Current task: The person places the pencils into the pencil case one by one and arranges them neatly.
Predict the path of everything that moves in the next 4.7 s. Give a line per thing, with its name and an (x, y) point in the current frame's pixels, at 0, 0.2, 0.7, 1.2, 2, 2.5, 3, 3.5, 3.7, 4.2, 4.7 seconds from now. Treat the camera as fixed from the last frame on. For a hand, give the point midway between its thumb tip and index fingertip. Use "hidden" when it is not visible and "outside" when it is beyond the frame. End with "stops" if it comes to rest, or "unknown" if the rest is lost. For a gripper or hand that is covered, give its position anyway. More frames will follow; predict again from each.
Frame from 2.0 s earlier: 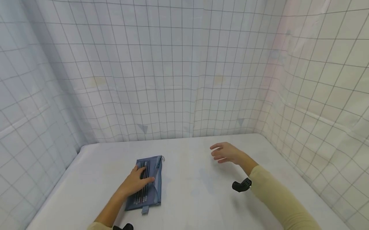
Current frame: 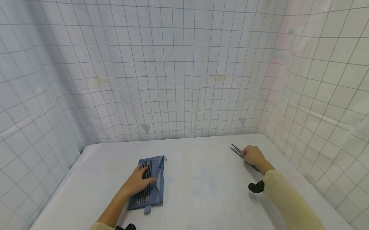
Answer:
black pencil: (245, 160) (245, 159) (244, 159) (245, 157) (236, 155) (230, 156) (223, 159) (215, 162) (211, 164) (202, 166) (191, 170)
right hand: (238, 157) (238, 157) (237, 157) (237, 156) (229, 152) (223, 154) (216, 156) (208, 159) (204, 160) (195, 163) (184, 167)

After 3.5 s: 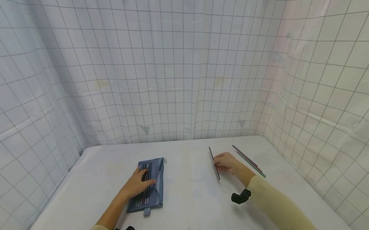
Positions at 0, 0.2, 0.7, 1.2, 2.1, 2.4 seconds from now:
black pencil: (214, 164) (210, 166) (202, 168) (191, 171) (173, 178) hidden
right hand: (208, 161) (204, 162) (195, 165) (183, 169) (166, 175) unknown

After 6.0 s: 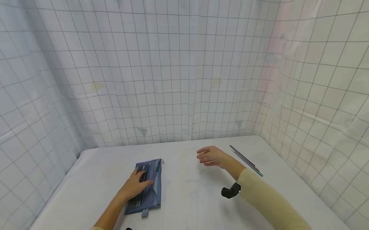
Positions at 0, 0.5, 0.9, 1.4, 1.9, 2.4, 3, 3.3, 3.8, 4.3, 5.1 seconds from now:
green pencil: (248, 164) (248, 164) (248, 164) (248, 164) (248, 164) (247, 163) (247, 160) (244, 156) (232, 158) (222, 160) (201, 167)
right hand: (192, 155) (204, 156) (220, 154) (235, 154) (239, 159) (238, 161) (237, 157) (236, 153) (224, 153) (215, 155) (195, 161)

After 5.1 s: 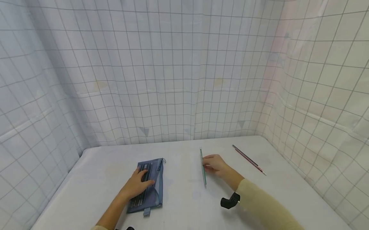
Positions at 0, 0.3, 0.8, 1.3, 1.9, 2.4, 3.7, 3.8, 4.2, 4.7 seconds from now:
green pencil: (203, 167) (197, 170) (184, 174) (176, 178) (163, 183) (159, 182) hidden hidden hidden hidden
right hand: (197, 161) (189, 164) (176, 168) (169, 171) (155, 177) (150, 174) (162, 164) (165, 163) (175, 160) (184, 157)

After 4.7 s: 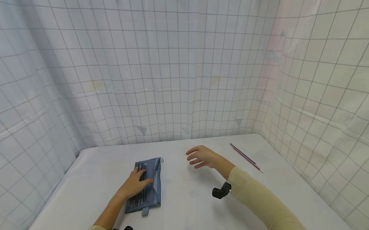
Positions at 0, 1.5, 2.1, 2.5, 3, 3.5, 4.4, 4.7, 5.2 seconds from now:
red pencil: (247, 160) (247, 160) (247, 160) (247, 159) (246, 158) (235, 156) (220, 159) (217, 161) (210, 164)
right hand: (182, 156) (224, 147) (236, 152) (239, 157) (239, 157) (227, 152) (214, 156) (210, 157) (203, 160)

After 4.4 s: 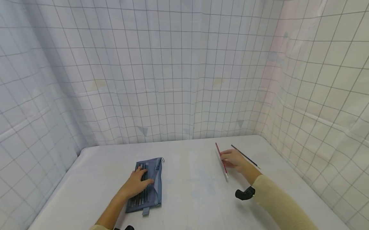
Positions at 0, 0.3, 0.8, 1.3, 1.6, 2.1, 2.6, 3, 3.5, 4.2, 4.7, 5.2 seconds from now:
red pencil: (221, 160) (218, 162) (211, 164) (196, 168) (188, 169) (182, 172) (171, 176) (166, 179) (157, 182) hidden hidden hidden
right hand: (215, 157) (210, 158) (204, 160) (189, 162) (181, 164) (174, 168) (163, 172) (159, 175) (150, 177) (147, 173) (152, 175) (163, 170)

